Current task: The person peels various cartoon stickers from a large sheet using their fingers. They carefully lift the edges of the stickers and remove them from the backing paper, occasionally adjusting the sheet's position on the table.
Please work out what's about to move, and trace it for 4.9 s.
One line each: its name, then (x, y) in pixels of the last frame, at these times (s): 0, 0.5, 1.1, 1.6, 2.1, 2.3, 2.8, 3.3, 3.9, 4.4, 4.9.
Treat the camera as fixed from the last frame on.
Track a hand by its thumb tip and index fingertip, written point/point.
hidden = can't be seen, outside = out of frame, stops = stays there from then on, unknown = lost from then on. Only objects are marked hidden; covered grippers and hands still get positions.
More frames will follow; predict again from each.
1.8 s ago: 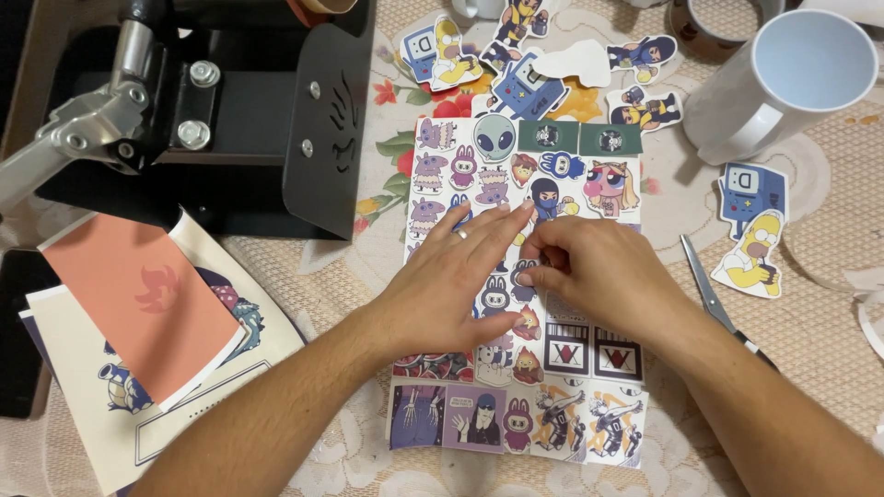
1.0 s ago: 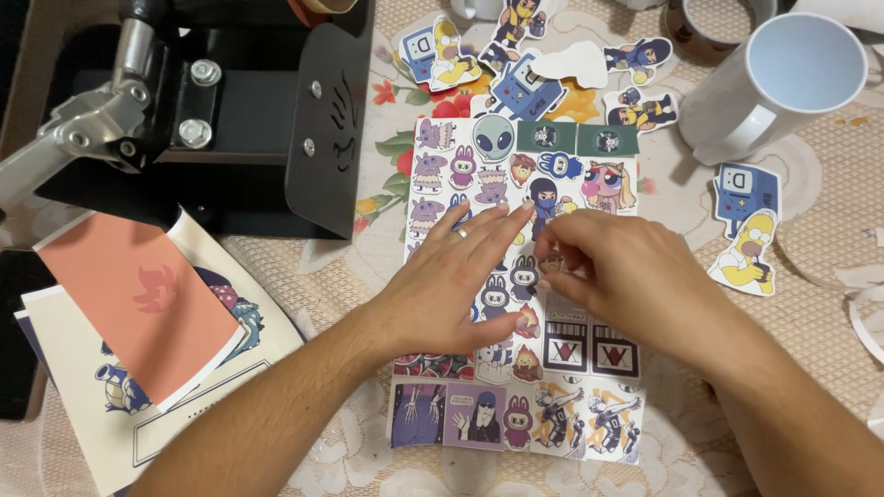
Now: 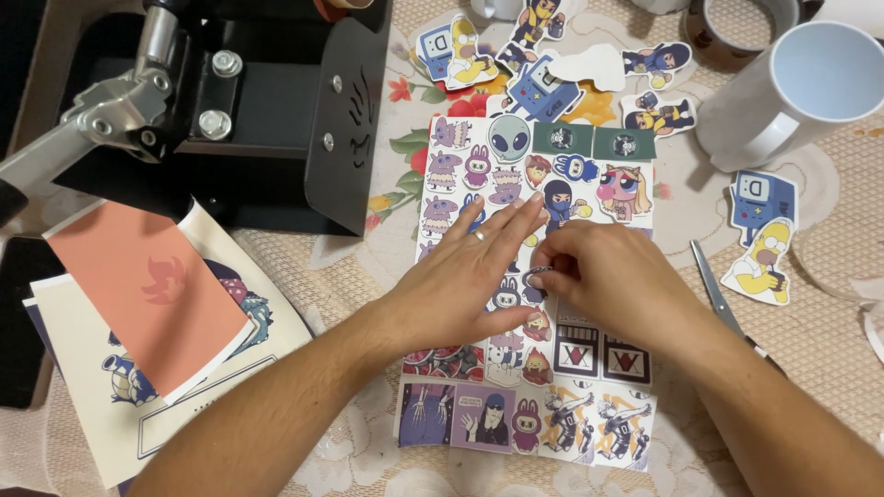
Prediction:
left hand: (534, 320)/(542, 203) (531, 319)/(542, 203) (528, 294)/(541, 202) (529, 296)/(538, 203) (526, 297)/(539, 283) (522, 305)/(537, 289) (526, 304)/(538, 286) (533, 302)/(540, 286) (535, 298)/(539, 281) (476, 394)/(485, 373) (455, 408)/(486, 356)
right hand: (541, 277)/(551, 280) (545, 274)/(553, 270) (546, 275)/(551, 270) (543, 249)/(557, 239) (557, 285)/(553, 256) (556, 280)/(554, 258) (563, 259)/(564, 262) (560, 256)/(563, 243) (600, 247)/(595, 235) (610, 392)/(537, 328) (549, 419)/(503, 372)

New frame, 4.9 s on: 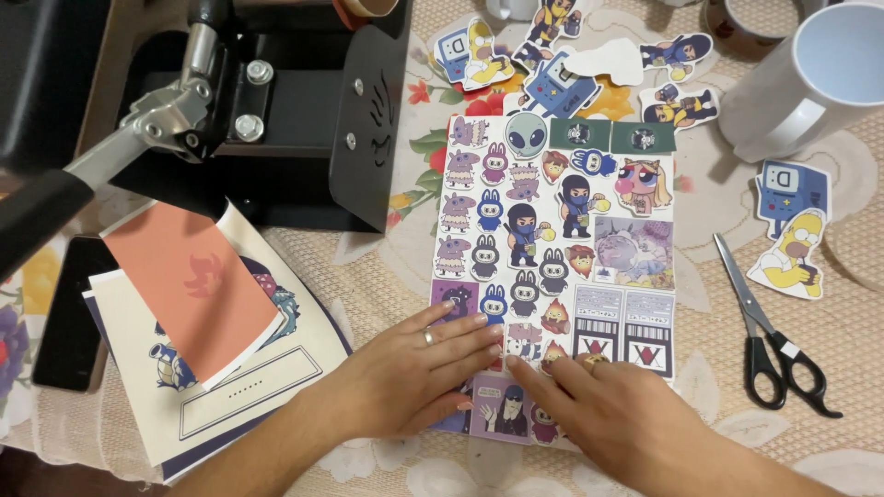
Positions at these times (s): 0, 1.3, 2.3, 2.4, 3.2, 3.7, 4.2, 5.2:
large cartoon sticker sheet: (550, 276) (547, 281) (535, 299) (540, 306) (526, 340) (545, 320) (549, 320) (555, 331)
left hand: (470, 400)/(500, 349) (454, 396)/(460, 356) (399, 396)/(394, 333) (417, 399)/(407, 334) (420, 460)/(416, 372) (422, 451)/(432, 408) (418, 449)/(424, 404) (473, 230)/(466, 200)
right hand: (566, 415)/(519, 366) (509, 402)/(482, 352) (695, 321)/(688, 287) (678, 320)/(660, 287) (636, 248)/(627, 213) (705, 250)/(717, 207) (740, 259)/(757, 223) (734, 266)/(750, 216)

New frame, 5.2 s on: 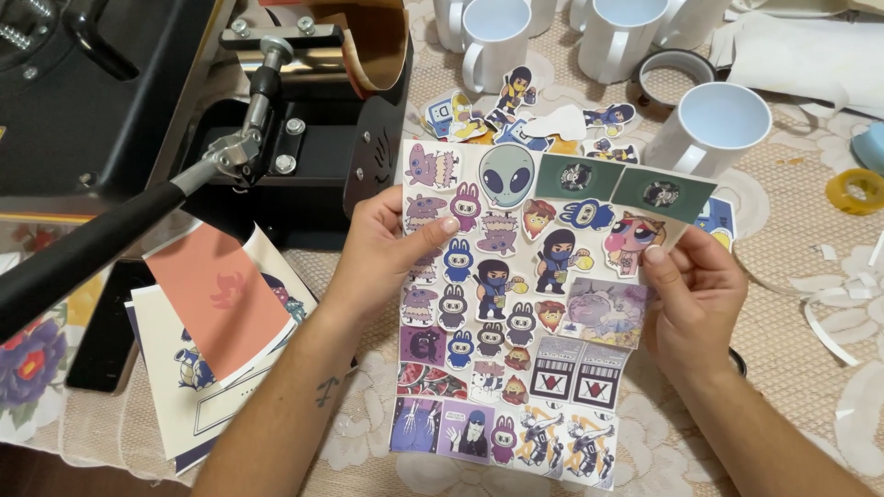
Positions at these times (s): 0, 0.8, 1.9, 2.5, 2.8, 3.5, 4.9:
large cartoon sticker sheet: (522, 312) (518, 320) (487, 311) stops
left hand: (454, 224)/(449, 207) (447, 244)/(397, 189) (531, 235)/(548, 231) (586, 404)/(587, 295) (582, 401)/(597, 301) (579, 404)/(595, 307) (578, 406)/(592, 308)
right hand: (650, 253)/(660, 218) (611, 278)/(602, 255) (689, 388)/(671, 351) (600, 338)/(595, 333) (592, 343)/(598, 344) (588, 362)/(617, 368) (589, 364)/(599, 351)

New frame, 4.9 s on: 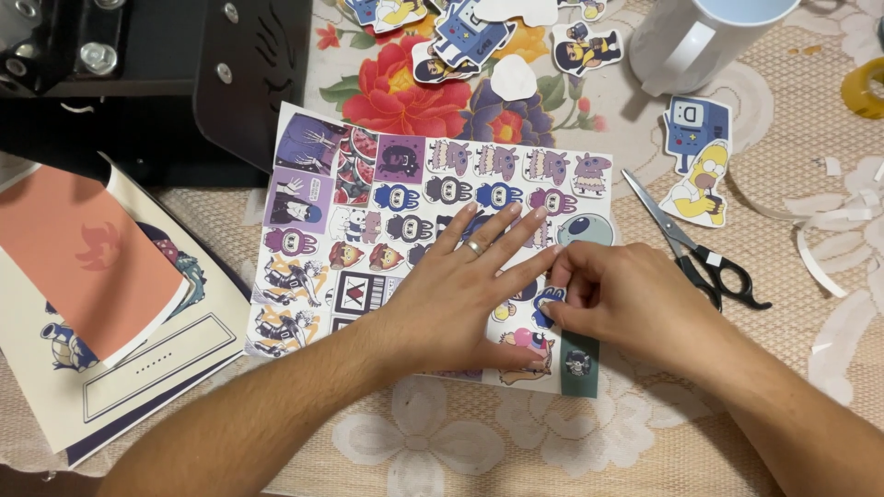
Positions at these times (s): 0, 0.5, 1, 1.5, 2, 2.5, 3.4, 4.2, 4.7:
left hand: (539, 360)/(558, 248) (538, 363)/(562, 248) (544, 369)/(565, 253) (547, 355)/(552, 323) (537, 357)/(546, 325) (536, 311)/(528, 298) (534, 298)/(513, 311) (518, 301)/(529, 295) (523, 305)/(525, 298)
right hand: (552, 312)/(564, 298) (550, 314)/(568, 279) (584, 274)/(592, 265) (579, 281)/(578, 276) (577, 287)/(575, 281) (568, 315)/(548, 311) (564, 322)/(556, 304) (570, 324)/(552, 300) (569, 332)/(553, 305)

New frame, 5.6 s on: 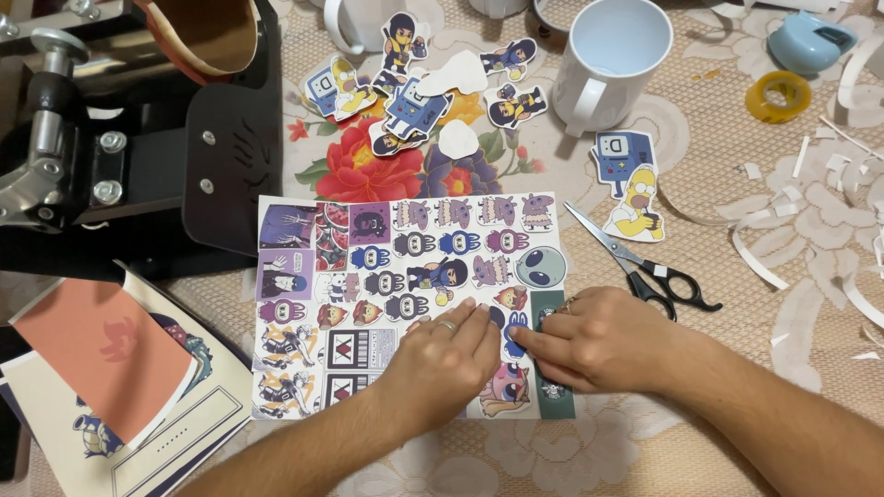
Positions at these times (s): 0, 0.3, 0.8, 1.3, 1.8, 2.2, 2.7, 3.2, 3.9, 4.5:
left hand: (487, 336)/(489, 330) (497, 356)/(495, 327) (494, 362)/(495, 327) (497, 364)/(496, 325) (483, 346)/(501, 314) (503, 420)/(505, 334) (482, 414)/(495, 299) (492, 484)/(536, 392) (453, 403)/(471, 393) (438, 405)/(452, 395)
right hand: (536, 360)/(516, 333) (536, 359)/(515, 332) (534, 338)/(522, 320) (533, 336)/(518, 325) (547, 293)/(538, 286) (547, 297)/(536, 287) (550, 288)/(542, 275) (555, 282)/(545, 271) (530, 391)/(520, 375) (543, 392)/(537, 392)

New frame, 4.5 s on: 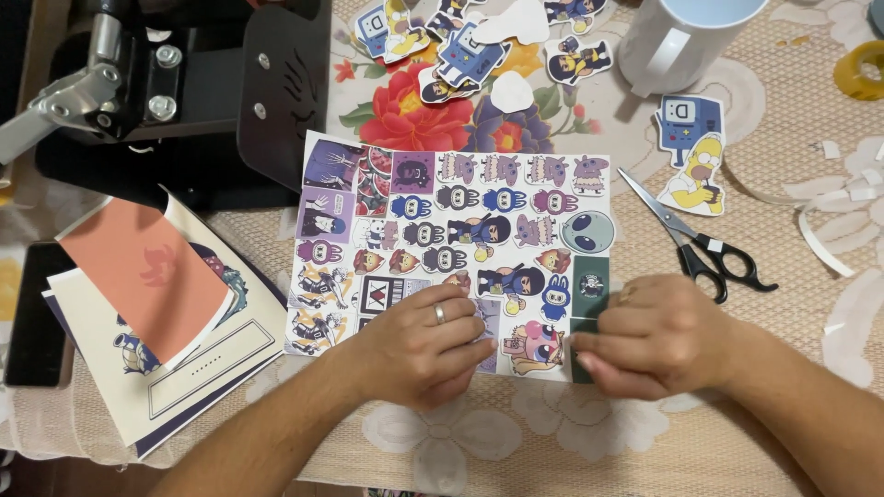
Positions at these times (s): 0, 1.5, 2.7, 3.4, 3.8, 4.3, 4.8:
large cartoon sticker sheet: (450, 260) (442, 261) (445, 287) (495, 292) (463, 355) (474, 324) (481, 311)
left hand: (475, 356)/(489, 348) (469, 347)/(509, 322) (489, 195)/(496, 172) (348, 99)/(317, 36) (450, 238)/(425, 154) (566, 351)/(606, 241) (570, 346)/(610, 243)
right hand: (584, 352)/(575, 354) (593, 330)/(591, 313) (596, 311)/(606, 271) (783, 229)/(756, 136) (638, 269)/(645, 210) (594, 308)/(617, 280) (590, 296)/(624, 306)

